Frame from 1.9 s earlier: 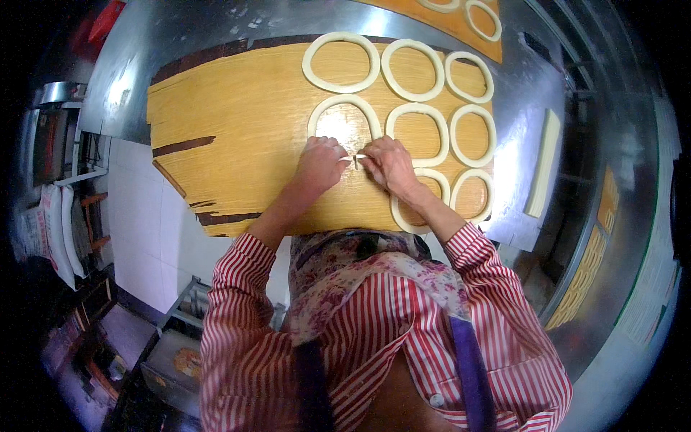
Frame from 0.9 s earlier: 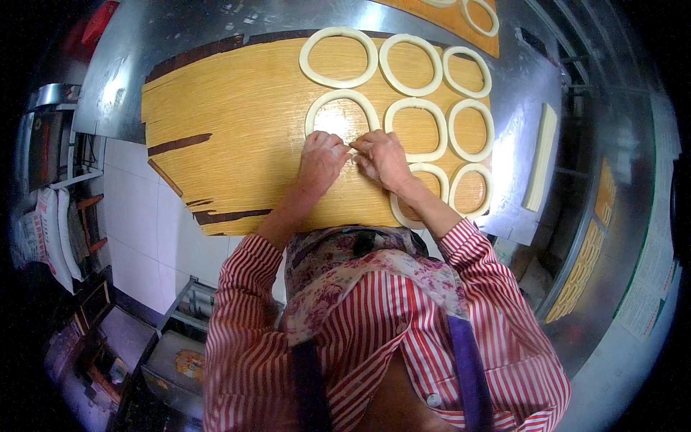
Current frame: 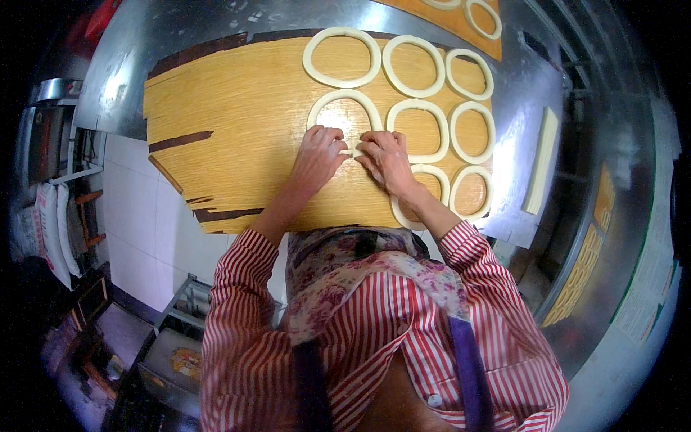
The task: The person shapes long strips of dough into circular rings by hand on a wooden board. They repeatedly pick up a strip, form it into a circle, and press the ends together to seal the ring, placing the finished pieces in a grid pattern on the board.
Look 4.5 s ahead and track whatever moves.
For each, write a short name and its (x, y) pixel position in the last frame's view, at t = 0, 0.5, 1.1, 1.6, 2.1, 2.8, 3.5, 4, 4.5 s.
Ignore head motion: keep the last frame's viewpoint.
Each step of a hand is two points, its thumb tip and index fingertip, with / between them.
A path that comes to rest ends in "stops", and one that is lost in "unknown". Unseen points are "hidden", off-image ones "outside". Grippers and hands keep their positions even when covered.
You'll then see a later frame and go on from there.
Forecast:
left hand: (346, 157)/(343, 148) (348, 153)/(345, 148) (339, 159)/(345, 145) (336, 152)/(353, 129) (353, 161)/(358, 141) (327, 111)/(320, 103) (344, 113)/(341, 99) (333, 109)/(325, 92) (338, 136)/(339, 126)
right hand: (362, 158)/(362, 149) (360, 150)/(359, 147) (357, 160)/(358, 149) (357, 170)/(352, 154) (394, 156)/(392, 137) (375, 111)/(384, 102) (362, 120)/(371, 106) (371, 124)/(378, 102) (369, 156)/(369, 146)

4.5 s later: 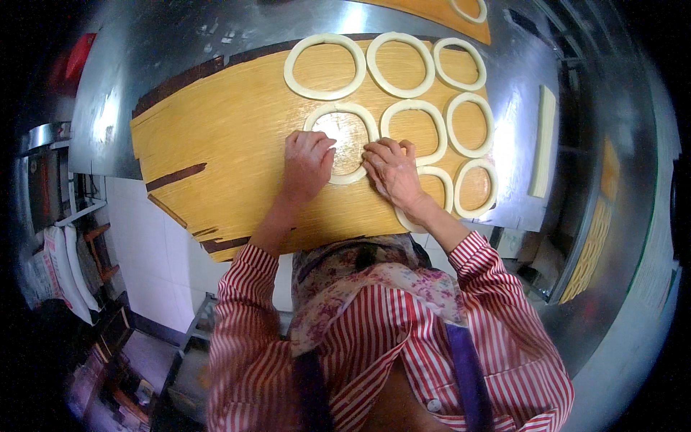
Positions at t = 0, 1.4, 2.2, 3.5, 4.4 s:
pale dough strip or ring: hidden (529, 145) (523, 133) (341, 181) (347, 207)
left hand: (333, 149)/(332, 139) (507, 132)/(522, 129) (523, 96)/(538, 98) (297, 221)/(284, 217) (318, 178)/(321, 165)
right hand: (367, 165)/(365, 154) (494, 165)/(509, 160) (508, 174)/(520, 168) (388, 211)/(392, 197) (370, 172)/(363, 161)

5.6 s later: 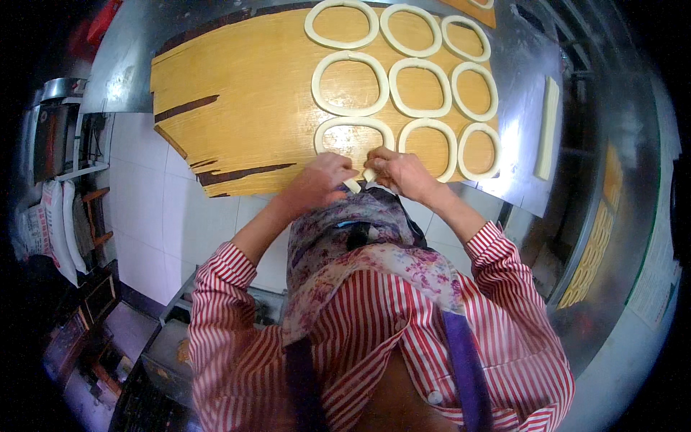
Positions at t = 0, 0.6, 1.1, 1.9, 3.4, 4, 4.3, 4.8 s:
left hand: (345, 190)/(351, 172) (351, 171)/(350, 157) (345, 159)/(348, 149) (363, 172)/(360, 158) (360, 167)/(358, 162) (352, 173)/(355, 159) (356, 182)/(355, 170) (357, 171)/(355, 163)
right hand: (377, 178)/(370, 164) (358, 170)/(358, 159) (358, 163)/(359, 140) (374, 167)/(372, 155) (369, 168)/(367, 161) (364, 173)/(363, 163) (376, 183)/(372, 168) (370, 167)/(370, 161)

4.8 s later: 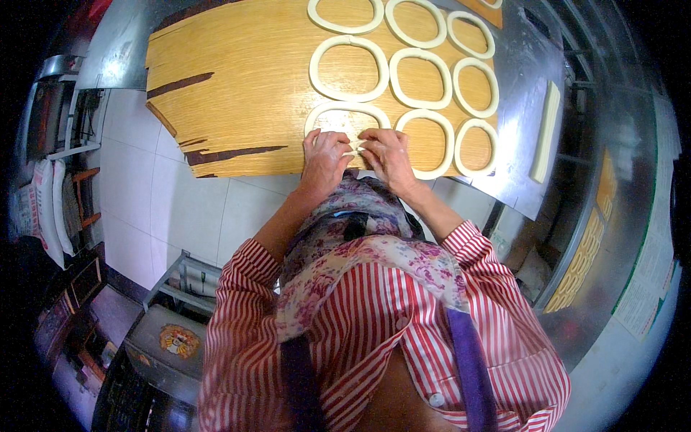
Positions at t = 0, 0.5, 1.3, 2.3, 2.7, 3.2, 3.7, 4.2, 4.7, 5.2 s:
pale dough strip or ring: (347, 130) (347, 130) (347, 131) (349, 133) (359, 120) (350, 138) stops
left hand: (350, 158)/(349, 150) (352, 160)/(350, 153) (341, 159)/(356, 129) (323, 126)/(313, 111) (320, 142)/(319, 129) (339, 124)/(336, 109) (331, 124)/(326, 106) (308, 124)/(301, 105) (412, 62)/(414, 43) (536, 91)/(552, 101)
right hand: (364, 155)/(364, 148) (362, 161)/(360, 153) (366, 176)/(357, 158) (374, 126)/(386, 115) (394, 146)/(391, 122) (370, 132)/(377, 116) (376, 141)/(378, 120) (411, 152)/(423, 134) (524, 153)/(541, 159) (511, 148)/(530, 159)

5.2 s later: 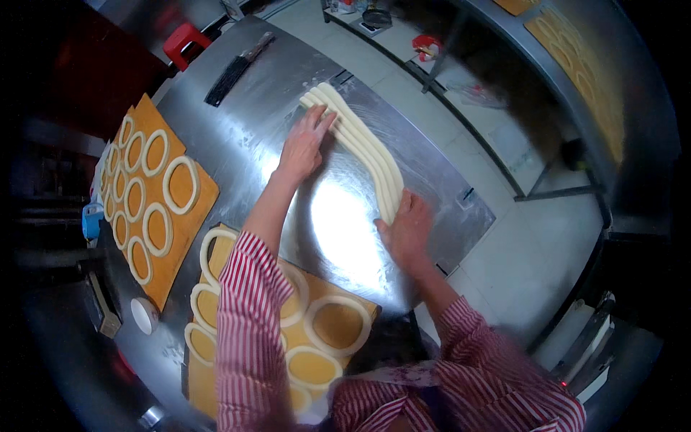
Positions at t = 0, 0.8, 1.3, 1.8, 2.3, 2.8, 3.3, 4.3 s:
bunch of long dough strips: (369, 149) (370, 158) (346, 190) (218, 385) (183, 380) stops
long pale dough strip: hidden hidden hidden hidden (178, 374) (179, 391) (239, 388) (236, 386)
left hand: (311, 144)/(330, 116) (309, 172)/(309, 143) (339, 221)/(339, 203) (220, 402)/(210, 379) (204, 396)/(197, 393) (190, 406)/(188, 402) (265, 412)/(258, 407) (266, 409)/(249, 405)
right hand: (378, 224)/(407, 190) (391, 229)/(410, 196) (420, 202)/(425, 181) (243, 370)/(231, 344) (198, 360)/(188, 358) (181, 381)/(176, 373) (270, 395)/(270, 385) (243, 377)/(235, 372)

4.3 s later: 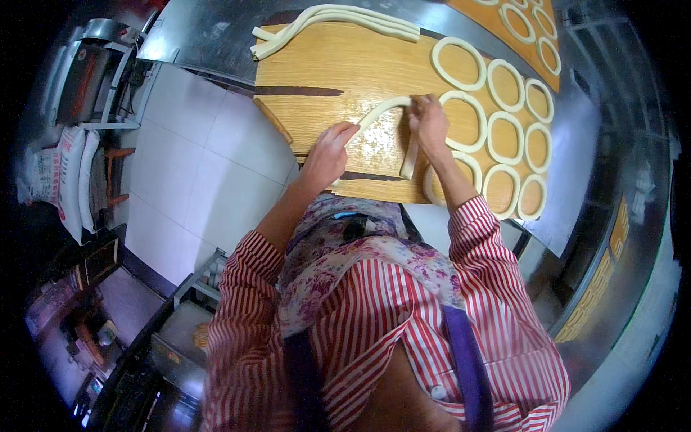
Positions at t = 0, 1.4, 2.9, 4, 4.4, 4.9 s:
long pale dough strip: (391, 103) (386, 107) (397, 94) (382, 105) (371, 102) (369, 99)
left hand: (351, 154)/(355, 125) (333, 173)/(325, 164) (345, 143)/(334, 135) (400, 165)/(411, 160) (398, 122)/(404, 117) (374, 108)/(385, 101)
right hand: (411, 111)/(412, 100) (341, 164)/(331, 158) (403, 100)/(405, 90) (401, 171)/(412, 171) (406, 172)/(414, 171) (404, 159)/(416, 168)

